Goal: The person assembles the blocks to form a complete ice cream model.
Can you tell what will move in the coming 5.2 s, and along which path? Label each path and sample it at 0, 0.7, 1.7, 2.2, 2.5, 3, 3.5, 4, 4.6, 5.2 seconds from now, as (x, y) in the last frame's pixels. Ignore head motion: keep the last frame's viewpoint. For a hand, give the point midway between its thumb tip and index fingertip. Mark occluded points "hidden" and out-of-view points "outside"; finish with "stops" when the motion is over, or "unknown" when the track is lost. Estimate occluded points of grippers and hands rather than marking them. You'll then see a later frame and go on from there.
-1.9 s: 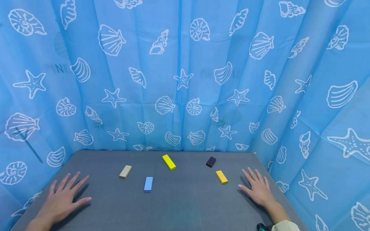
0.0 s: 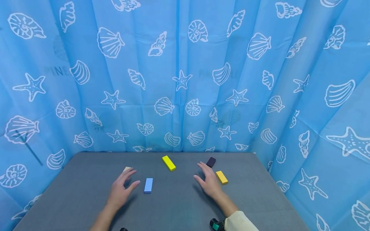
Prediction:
light blue block: (149, 185) (149, 185) (148, 184) (149, 183) (148, 181) (149, 178) (149, 175) (152, 174) (154, 172) (156, 172)
long yellow block: (169, 163) (169, 163) (168, 162) (169, 164) (171, 166) (174, 168) (176, 172) (178, 177) (180, 182) (180, 187)
left hand: (141, 176) (152, 178) (155, 185) (155, 184) (154, 183) (151, 180) (151, 178) (153, 176) (154, 174) (155, 174)
right hand: (199, 170) (183, 169) (171, 171) (173, 172) (174, 173) (177, 174) (179, 178) (182, 184) (183, 191) (183, 197)

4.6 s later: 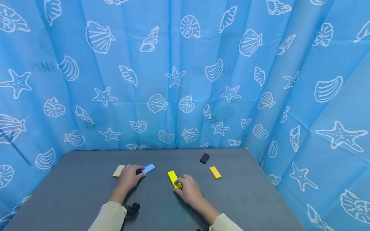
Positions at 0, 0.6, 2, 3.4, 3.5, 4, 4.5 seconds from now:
light blue block: (148, 169) (150, 169) (164, 171) (168, 173) stops
long yellow block: (174, 179) (174, 184) (170, 187) stops
left hand: (148, 171) (149, 171) (164, 173) (166, 173) stops
right hand: (177, 188) (177, 193) (172, 196) (172, 193) stops

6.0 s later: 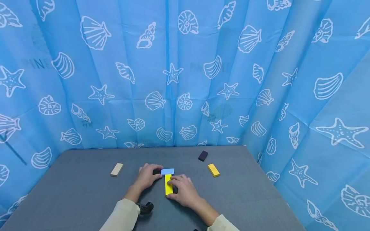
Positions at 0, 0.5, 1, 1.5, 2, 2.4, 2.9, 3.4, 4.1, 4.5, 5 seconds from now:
beige wooden block: (117, 169) (117, 169) (117, 169) (117, 169) (117, 169) (117, 169) (116, 170) (117, 169) (117, 170) (123, 169) (128, 169)
orange-yellow block: (214, 170) (214, 170) (214, 170) (214, 170) (214, 170) (214, 170) (214, 170) (214, 170) (212, 170) (207, 169) (201, 168)
left hand: (166, 172) (162, 170) (152, 169) (143, 171) (134, 172) (126, 171) (122, 172) (120, 172) (119, 173) (122, 172) (128, 171)
right hand: (170, 189) (175, 184) (191, 177) (203, 173) (212, 173) (217, 173) (217, 173) (218, 173) (216, 173) (213, 172) (208, 172)

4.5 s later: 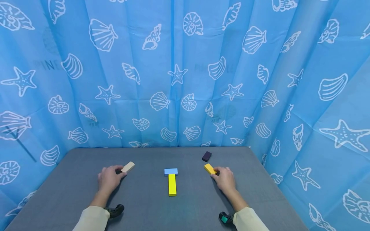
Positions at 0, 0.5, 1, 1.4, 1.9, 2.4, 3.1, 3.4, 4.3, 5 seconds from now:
beige wooden block: (128, 167) (133, 167) (140, 167) (146, 167) (153, 167) (156, 166) (160, 165) (161, 165) (164, 165) (165, 165)
orange-yellow block: (210, 169) (205, 168) (200, 168) (197, 167) (195, 166) (193, 165) (190, 164) (188, 163) (185, 161) (182, 161)
left hand: (127, 171) (132, 170) (139, 170) (145, 169) (152, 168) (156, 167) (160, 167) (161, 167) (163, 167) (164, 166)
right hand: (216, 173) (211, 172) (207, 171) (203, 170) (201, 168) (199, 167) (196, 166) (194, 165) (191, 163) (188, 162)

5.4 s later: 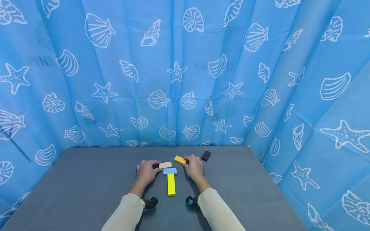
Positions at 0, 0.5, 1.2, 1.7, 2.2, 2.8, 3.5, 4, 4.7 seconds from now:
orange-yellow block: (180, 160) (178, 160) (174, 159) stops
right hand: (187, 161) (185, 160) (181, 159) (179, 158) (181, 158) (180, 165) (178, 168) stops

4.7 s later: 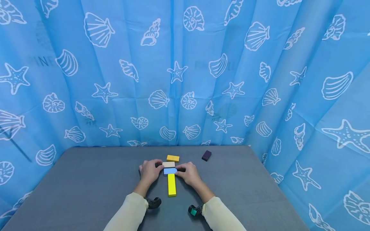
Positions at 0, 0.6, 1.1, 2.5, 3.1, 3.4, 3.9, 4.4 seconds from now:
right hand: (179, 170) (179, 170) (179, 170) (179, 170) (178, 170) (178, 170) (178, 170) (181, 162)

